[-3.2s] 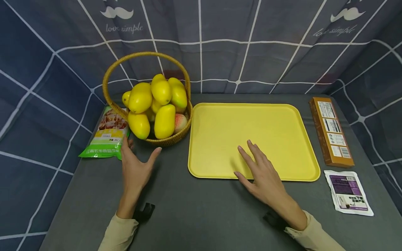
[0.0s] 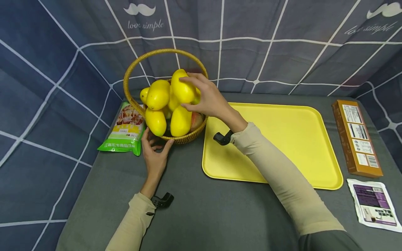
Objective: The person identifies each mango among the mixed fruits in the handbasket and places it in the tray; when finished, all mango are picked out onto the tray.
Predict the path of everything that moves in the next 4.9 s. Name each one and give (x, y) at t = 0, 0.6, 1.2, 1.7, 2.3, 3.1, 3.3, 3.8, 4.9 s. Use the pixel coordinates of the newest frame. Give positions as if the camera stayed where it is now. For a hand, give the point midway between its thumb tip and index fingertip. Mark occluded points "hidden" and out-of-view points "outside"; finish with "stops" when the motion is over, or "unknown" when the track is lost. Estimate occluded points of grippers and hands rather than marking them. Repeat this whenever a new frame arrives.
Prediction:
yellow mango: (183, 86) (203, 101) (225, 102) (225, 112) (224, 114) stops
right hand: (178, 91) (201, 108) (223, 108) (222, 115) (220, 118) (221, 119) (221, 118) (209, 115) (177, 123)

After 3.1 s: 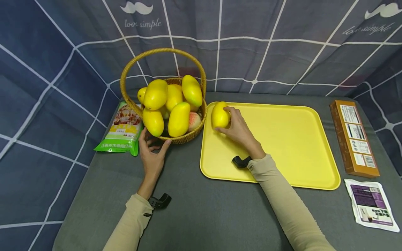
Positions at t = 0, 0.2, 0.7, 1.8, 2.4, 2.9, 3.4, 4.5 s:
yellow mango: (179, 119) (179, 119) (179, 119) (178, 117) (189, 113) (196, 119) (208, 129) (218, 147)
right hand: (219, 119) (219, 118) (207, 115) (174, 123) (186, 121) (194, 128) (208, 136) (224, 153)

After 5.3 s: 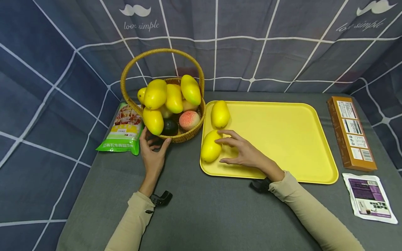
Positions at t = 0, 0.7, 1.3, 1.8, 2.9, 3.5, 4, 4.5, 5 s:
yellow mango: (156, 94) (156, 94) (153, 96) (154, 97) (165, 99) (189, 107) (226, 105) (241, 109) (241, 113)
right hand: (217, 153) (172, 113) (143, 95) (144, 97) (159, 104) (187, 113) (224, 112) (239, 113) (239, 116)

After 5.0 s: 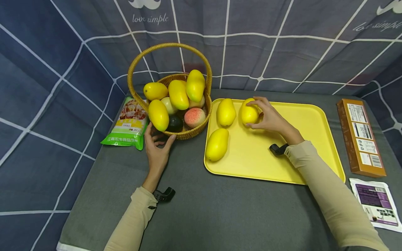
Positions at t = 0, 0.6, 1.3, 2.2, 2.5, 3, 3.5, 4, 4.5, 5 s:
yellow mango: (159, 115) (159, 115) (159, 115) (159, 115) (159, 115) (158, 114) (159, 113) (172, 113) (183, 111) (203, 117)
right hand: (246, 116) (247, 115) (247, 112) (176, 122) (159, 122) (154, 118) (156, 117) (170, 117) (184, 117) (203, 124)

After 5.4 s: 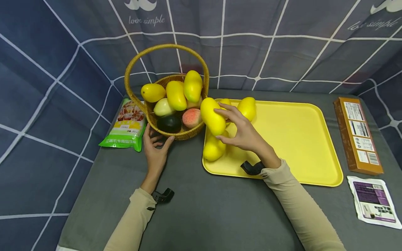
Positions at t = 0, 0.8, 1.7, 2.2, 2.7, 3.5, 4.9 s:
yellow mango: (213, 116) (254, 98) (274, 108) (269, 112) (265, 111) (269, 111) (262, 111)
right hand: (215, 124) (255, 105) (274, 112) (270, 113) (262, 114) (267, 113) (195, 100)

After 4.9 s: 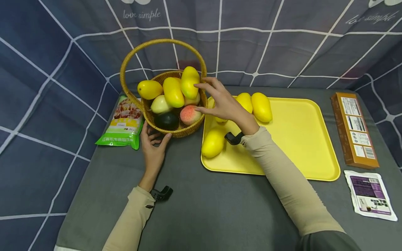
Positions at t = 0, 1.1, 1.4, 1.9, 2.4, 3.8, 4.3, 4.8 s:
yellow mango with greenish tinge: (190, 82) (187, 82) (187, 83) (188, 89) (192, 92) (245, 105) (273, 106) (290, 110)
right hand: (193, 97) (177, 89) (177, 90) (180, 97) (185, 100) (241, 115) (268, 115) (287, 114)

